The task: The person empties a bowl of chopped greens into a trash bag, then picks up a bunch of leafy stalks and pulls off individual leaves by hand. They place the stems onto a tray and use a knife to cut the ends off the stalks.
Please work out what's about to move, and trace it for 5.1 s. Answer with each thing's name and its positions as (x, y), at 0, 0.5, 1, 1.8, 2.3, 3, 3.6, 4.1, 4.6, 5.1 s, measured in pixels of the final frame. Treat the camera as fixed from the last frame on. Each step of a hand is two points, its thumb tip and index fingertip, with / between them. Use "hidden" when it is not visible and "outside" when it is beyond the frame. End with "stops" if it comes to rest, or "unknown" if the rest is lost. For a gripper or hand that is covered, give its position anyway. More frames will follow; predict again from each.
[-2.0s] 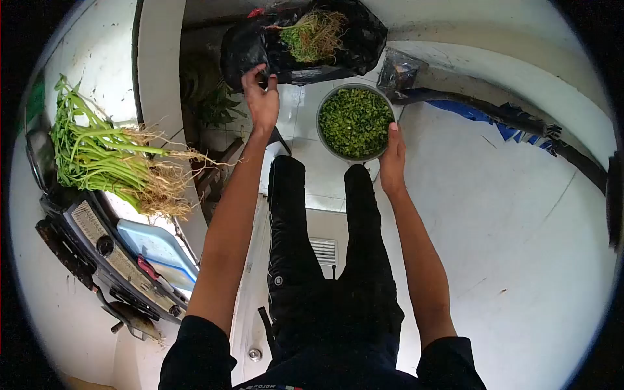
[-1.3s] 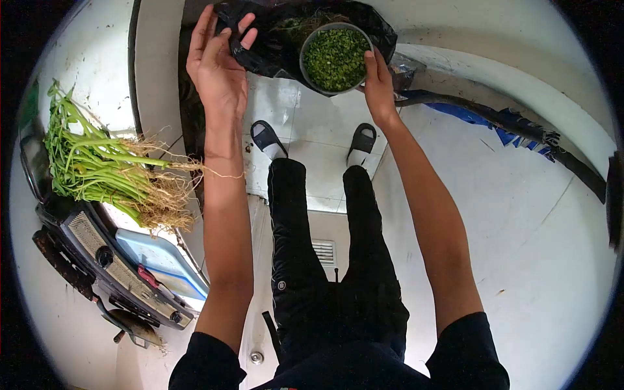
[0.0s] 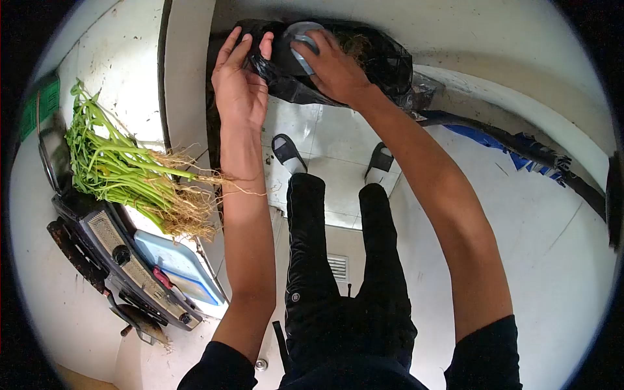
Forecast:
gray plastic bowl: (304, 48) (300, 49) (332, 56) (340, 63) (343, 65) (339, 59) (346, 45) (352, 45) (354, 42) (355, 51)
black plastic trash bag: (327, 64) (323, 65) (312, 68) stops
left hand: (247, 41)/(241, 29) (245, 49)/(239, 37) (288, 79)/(282, 63) (309, 49)/(337, 51) (290, 50)/(325, 47) (296, 43)/(335, 37) (323, 44)/(335, 47) (334, 44)/(343, 48) (350, 58)/(343, 51) (346, 48)/(343, 46)
right hand: (315, 73)/(294, 44) (315, 79)/(294, 40) (347, 68)/(362, 49) (349, 90)/(364, 45) (355, 95)/(357, 43) (354, 91)/(356, 38) (354, 75)/(372, 29) (359, 76)/(381, 31) (366, 67)/(389, 35) (365, 77)/(385, 41)

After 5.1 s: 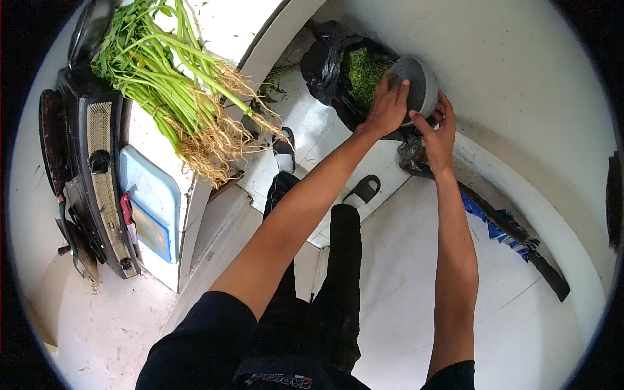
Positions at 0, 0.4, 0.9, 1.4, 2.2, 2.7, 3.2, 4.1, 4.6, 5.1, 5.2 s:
gray plastic bowl: (412, 90) (406, 89) (400, 98) (401, 76) (403, 80) (398, 66) (400, 80) (406, 68) (400, 63) (389, 62) (393, 65)
left hand: (407, 84)/(401, 80) (395, 76)/(399, 82) (394, 65)/(395, 64) (370, 47)/(380, 52) (402, 68)/(391, 46) (393, 64)/(385, 43) (390, 67)/(384, 46) (403, 84)/(400, 46) (399, 78)/(389, 42) (395, 81)/(383, 46) (393, 83)/(386, 47)
right hand: (412, 113)/(437, 94) (404, 114)/(431, 88) (430, 114)/(431, 86) (432, 89)/(427, 80) (403, 83)/(398, 80) (390, 66)/(392, 63) (394, 55)/(384, 57) (372, 66)/(362, 64) (373, 83)/(382, 71) (379, 82)/(386, 78) (377, 67)/(382, 60)

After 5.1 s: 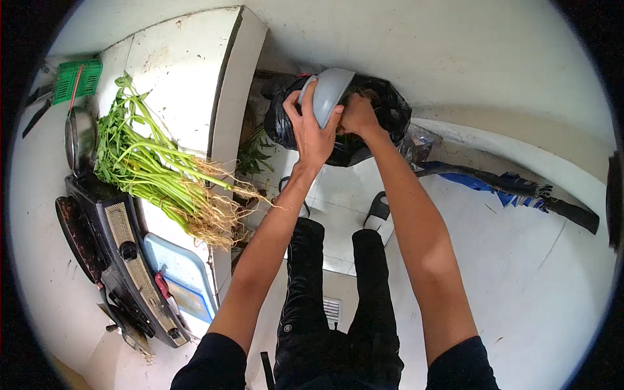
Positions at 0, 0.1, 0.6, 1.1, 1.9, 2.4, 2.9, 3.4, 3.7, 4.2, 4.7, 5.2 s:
gray plastic bowl: (328, 94) (333, 94) (336, 91) (328, 85) (325, 87) (330, 89) (335, 102) (327, 99) (330, 98) (323, 94) (328, 98) (332, 123)
left hand: (341, 108)/(317, 82) (341, 109)/(320, 82) (341, 108)/(317, 79) (333, 102)/(307, 75) (330, 105)/(303, 78) (337, 106)/(308, 79) (338, 115)/(318, 88) (325, 110)/(302, 88) (317, 109)/(302, 85) (323, 108)/(295, 78) (326, 104)/(306, 83) (280, 127)/(306, 117)
right hand: (337, 110)/(344, 103) (327, 99)/(330, 90) (324, 90)/(325, 83) (331, 85)/(331, 92) (333, 80)/(331, 82) (328, 94)/(334, 86) (335, 118)/(338, 114) (331, 119)/(334, 113) (307, 103)/(306, 103) (315, 106)/(318, 105) (332, 109)/(339, 107) (373, 146)/(361, 136)

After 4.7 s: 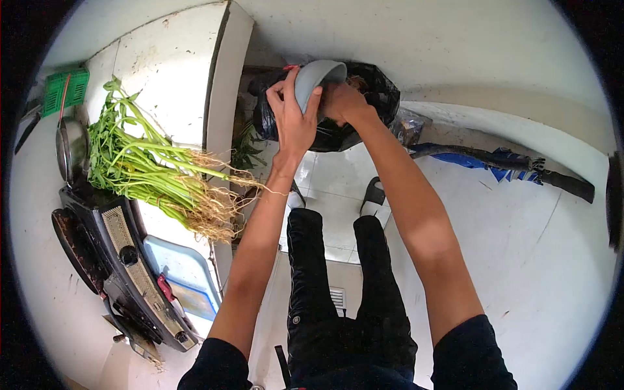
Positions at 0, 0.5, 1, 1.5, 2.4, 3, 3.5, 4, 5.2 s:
gray plastic bowl: (318, 84) (324, 108) (349, 212) (336, 292) (300, 371) (280, 372) (216, 370) (211, 343) (204, 332)
left hand: (317, 89)/(296, 71) (273, 115)/(298, 104) (310, 205)/(312, 189) (301, 306)/(298, 279) outside/(246, 380) outside/(253, 368) (209, 379)/(212, 366) (210, 358)/(212, 347) (223, 341)/(227, 332)
right hand: (322, 96)/(328, 94) (366, 127)/(354, 119) (378, 224)/(377, 210) (361, 285)/(375, 287) (320, 362)/(308, 329) (293, 378)/(288, 353) (217, 376)/(206, 358) (213, 339)/(201, 328) (180, 298)/(178, 291)

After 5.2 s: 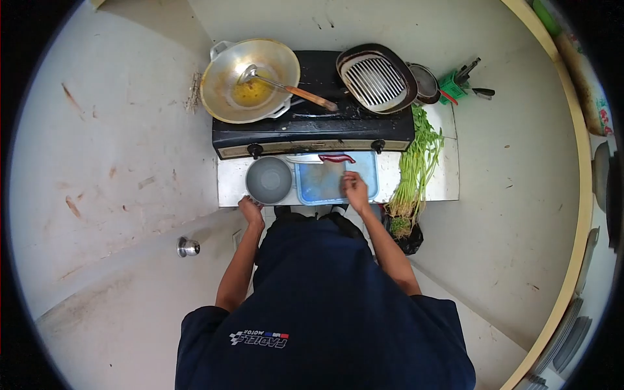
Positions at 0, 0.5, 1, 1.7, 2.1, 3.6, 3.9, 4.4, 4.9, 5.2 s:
light blue tray: (336, 177) (336, 178) (347, 179) (349, 177) stops
leafy green stalk with roots: hidden hidden hidden hidden hidden (426, 182) (433, 180) (442, 182) stops
left hand: (245, 195)/(247, 194) (298, 197)/(293, 192) (315, 195)/(303, 190) (320, 192)/(303, 186) (363, 179)/(354, 167) (416, 184)/(414, 186) (422, 180)/(419, 182) (440, 170)/(440, 170) (448, 166)/(450, 167) (443, 171)/(446, 172)
right hand: (346, 179)/(345, 174) (376, 183)/(380, 177) (386, 188)/(389, 184) (389, 187)/(389, 180) (407, 194)/(406, 189) (420, 200)/(424, 197) (432, 193)/(434, 191) (445, 201)/(444, 199) (448, 199)/(447, 195) (444, 184)/(438, 182)

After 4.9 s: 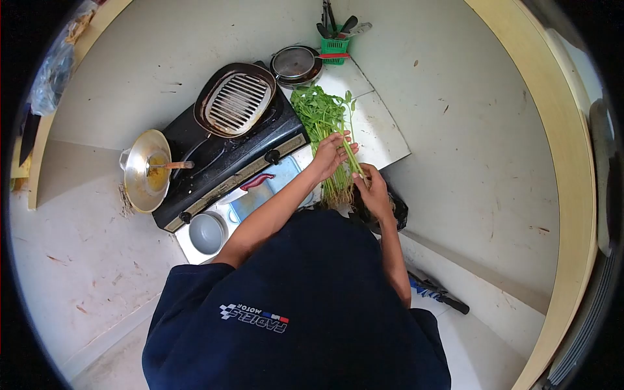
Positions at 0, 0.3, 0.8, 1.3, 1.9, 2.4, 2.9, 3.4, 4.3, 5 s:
leafy green stalk with roots: (348, 149) (348, 151) (345, 102) (340, 66) (359, 54) (371, 38) (361, 82) (328, 126) (264, 178) (189, 229)
left hand: (342, 135)/(349, 134) (341, 144)/(349, 142) (325, 157)/(321, 138) (328, 141)/(319, 129) (335, 136)/(337, 139) (320, 133)/(313, 129) (315, 101)/(347, 105) (311, 103)/(309, 81) (241, 178)/(227, 154) (158, 244)/(153, 236)
right hand: (357, 174)/(359, 169) (349, 158)/(343, 158) (349, 111)/(341, 111) (358, 85)/(345, 84) (376, 74)/(362, 73) (394, 68)/(376, 66) (385, 113)/(370, 110) (361, 181)/(354, 182) (303, 203)/(301, 207) (232, 217)/(234, 219)

